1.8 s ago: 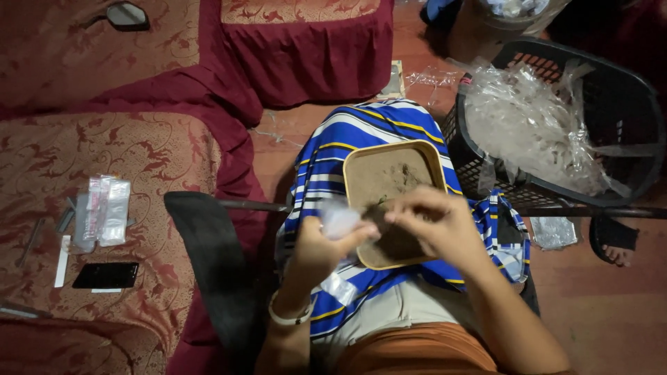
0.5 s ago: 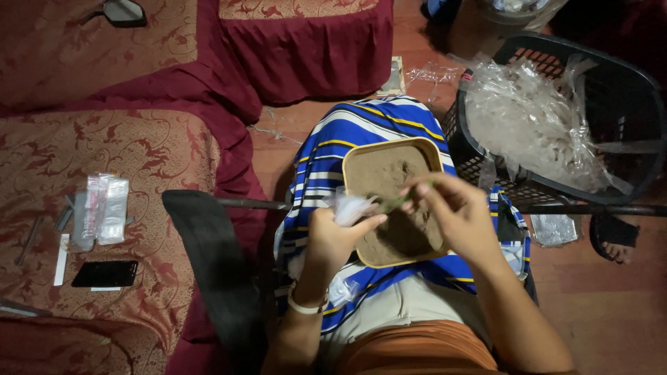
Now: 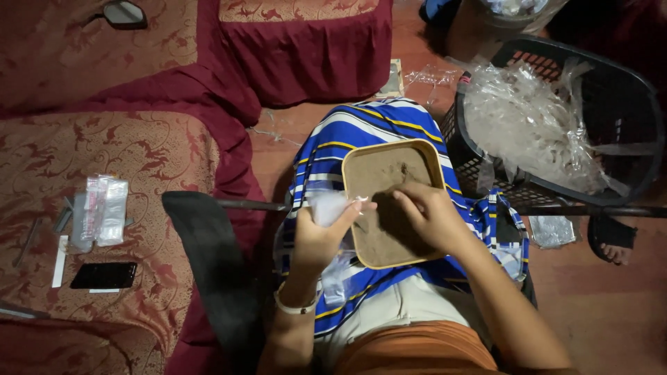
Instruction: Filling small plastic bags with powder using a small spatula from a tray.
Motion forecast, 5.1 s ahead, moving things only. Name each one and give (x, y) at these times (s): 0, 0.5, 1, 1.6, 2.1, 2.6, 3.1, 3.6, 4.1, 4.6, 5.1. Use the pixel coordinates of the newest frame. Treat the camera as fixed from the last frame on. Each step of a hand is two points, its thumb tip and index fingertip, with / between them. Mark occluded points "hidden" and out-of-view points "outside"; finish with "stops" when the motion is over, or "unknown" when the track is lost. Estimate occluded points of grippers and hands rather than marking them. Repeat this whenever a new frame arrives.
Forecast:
small green spatula: (390, 192) (390, 194) (391, 196) (391, 196) (391, 196) (391, 196) (391, 196) (391, 196) (401, 182) (417, 184) (412, 194)
bundle of empty plastic bags: (328, 210) (358, 233) (364, 272) (348, 233) (350, 226) (352, 238) (355, 229) (343, 222) (327, 212) (338, 209) (344, 209)
small clear plastic bag: (360, 204) (382, 225) (418, 249) (383, 240) (376, 241) (436, 213) hidden hidden hidden hidden hidden
small clear plastic bag: hidden hidden hidden hidden hidden hidden hidden (373, 236) (360, 214) (379, 212) (375, 211)
left hand: (378, 217)/(340, 212) (376, 255)/(352, 245) (389, 308)/(399, 292) (375, 254)/(359, 244) (378, 252)/(344, 240) (361, 270)/(368, 247) (394, 243)/(363, 241) (377, 236)/(357, 240) (373, 209)/(366, 208) (380, 222)/(367, 215) (387, 218)/(379, 204)
right hand: (397, 194)/(393, 188) (377, 237)/(365, 236) (446, 179)/(434, 186) (376, 264)/(373, 236) (374, 235)/(386, 235) (476, 170)/(479, 181) (396, 231)/(396, 215) (379, 238)/(380, 232) (398, 179)/(397, 173) (433, 162)/(424, 154) (433, 174)/(423, 165)

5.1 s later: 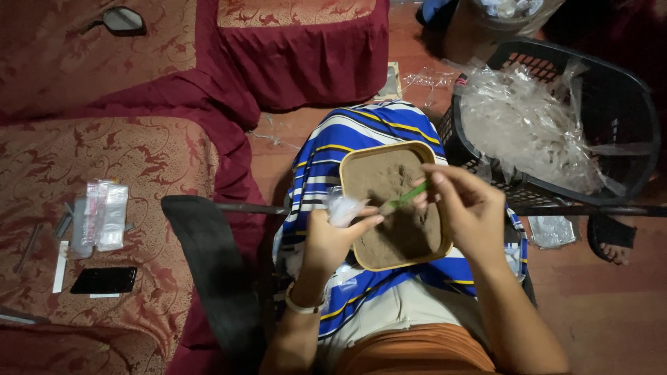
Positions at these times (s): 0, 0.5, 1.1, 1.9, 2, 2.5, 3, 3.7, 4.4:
small green spatula: (409, 195) (411, 190) (393, 196) stops
bundle of empty plastic bags: (342, 210) (333, 204) (323, 213) (330, 251) (334, 222) (346, 215) (346, 216) (354, 216) (349, 218)
small clear plastic bag: (373, 211) (374, 206) (366, 213) (388, 241) (404, 220) (385, 221) (383, 206) (451, 196) hidden
left hand: (385, 218)/(377, 205) (381, 204)/(364, 203) (374, 231)/(359, 212) (377, 268)/(384, 257) (381, 249)/(374, 229) (372, 223)/(380, 212) (388, 229)/(364, 229) (383, 226)/(369, 255) (392, 234)/(380, 235)
right hand: (429, 175)/(418, 165) (456, 165)/(437, 165) (372, 213)/(359, 206) (424, 182)/(409, 188) (410, 197)/(399, 202) (386, 225)/(398, 222) (396, 199)/(393, 201) (447, 189)/(462, 174) (382, 228)/(381, 228)

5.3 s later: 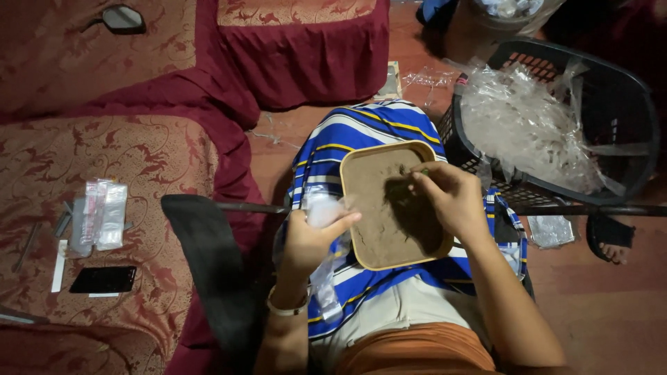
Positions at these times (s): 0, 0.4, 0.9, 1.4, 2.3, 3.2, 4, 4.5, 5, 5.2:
small green spatula: (406, 182) (417, 186) (400, 199) (407, 186) (400, 193) stops
bundle of empty plastic bags: (323, 210) (335, 209) (343, 212) (327, 209) (370, 276) (359, 219) (358, 219) (361, 219) (336, 211) (356, 221)
small clear plastic bag: (348, 205) (372, 212) (371, 213) (363, 208) (420, 230) (390, 221) (408, 198) hidden hidden hidden
left hand: (381, 214)/(339, 215) (390, 225)/(350, 204) (394, 223)/(369, 213) (380, 209)/(359, 207) (384, 270)/(385, 277) (386, 229)/(386, 232) (404, 242)/(371, 231) (383, 223)/(371, 252) (372, 212)/(375, 214) (391, 237)/(376, 230)
right hand: (408, 179)/(407, 173) (431, 168)/(425, 160) (410, 181)/(406, 170) (414, 183)/(407, 180) (457, 168)/(436, 167) (390, 234)/(398, 222) (429, 181)/(430, 184) (562, 159)/(589, 158) (401, 231)/(410, 230) (395, 235)/(398, 231)

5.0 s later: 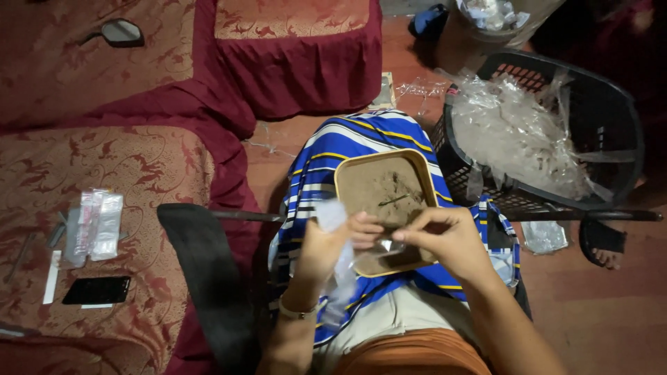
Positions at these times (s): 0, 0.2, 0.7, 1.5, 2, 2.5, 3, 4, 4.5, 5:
small green spatula: (394, 200) (394, 200) (401, 188) (419, 189) (425, 189) (399, 218) (387, 194) stops
bundle of empty plastic bags: (330, 218) (349, 228) (328, 220) (339, 223) (346, 227) (345, 225) (325, 222) (368, 266) (339, 245) (328, 236)
small clear plastic bag: (385, 245) (379, 252) (356, 220) (370, 215) (382, 219) (374, 224) (365, 219) (409, 238) (405, 241) (363, 235)
left hand: (365, 219)/(369, 220) (384, 243)/(370, 236) (367, 225)/(337, 233) (375, 226)/(348, 235) (396, 228)/(361, 235) (381, 235)/(347, 235) (370, 226)/(335, 227) (391, 290)/(385, 282) (370, 265)/(362, 246) (349, 248)/(350, 235)
right hand: (394, 236)/(402, 236) (387, 240)/(390, 237) (401, 186)/(398, 176) (437, 172)/(430, 158) (447, 171)/(440, 159) (405, 223)/(400, 220) (394, 197)/(390, 189) (436, 183)/(412, 182) (404, 214)/(384, 223) (367, 242)/(378, 237)

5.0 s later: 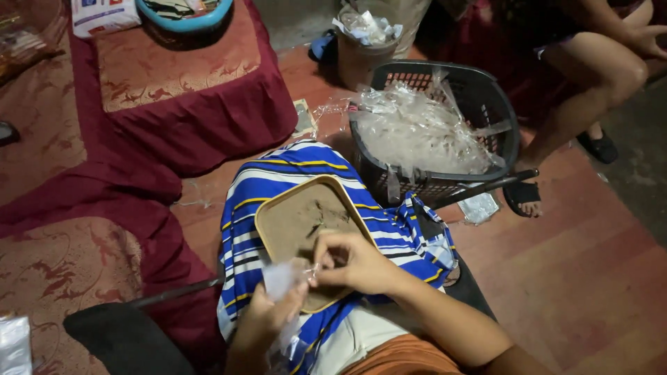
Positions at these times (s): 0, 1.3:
bundle of empty plastic bags: (279, 279) (308, 267)
small clear plastic bag: (311, 273) (380, 211)
left hand: (302, 287)/(303, 272) (332, 267)/(344, 278)
right hand: (312, 281)/(321, 274) (372, 215)/(382, 196)

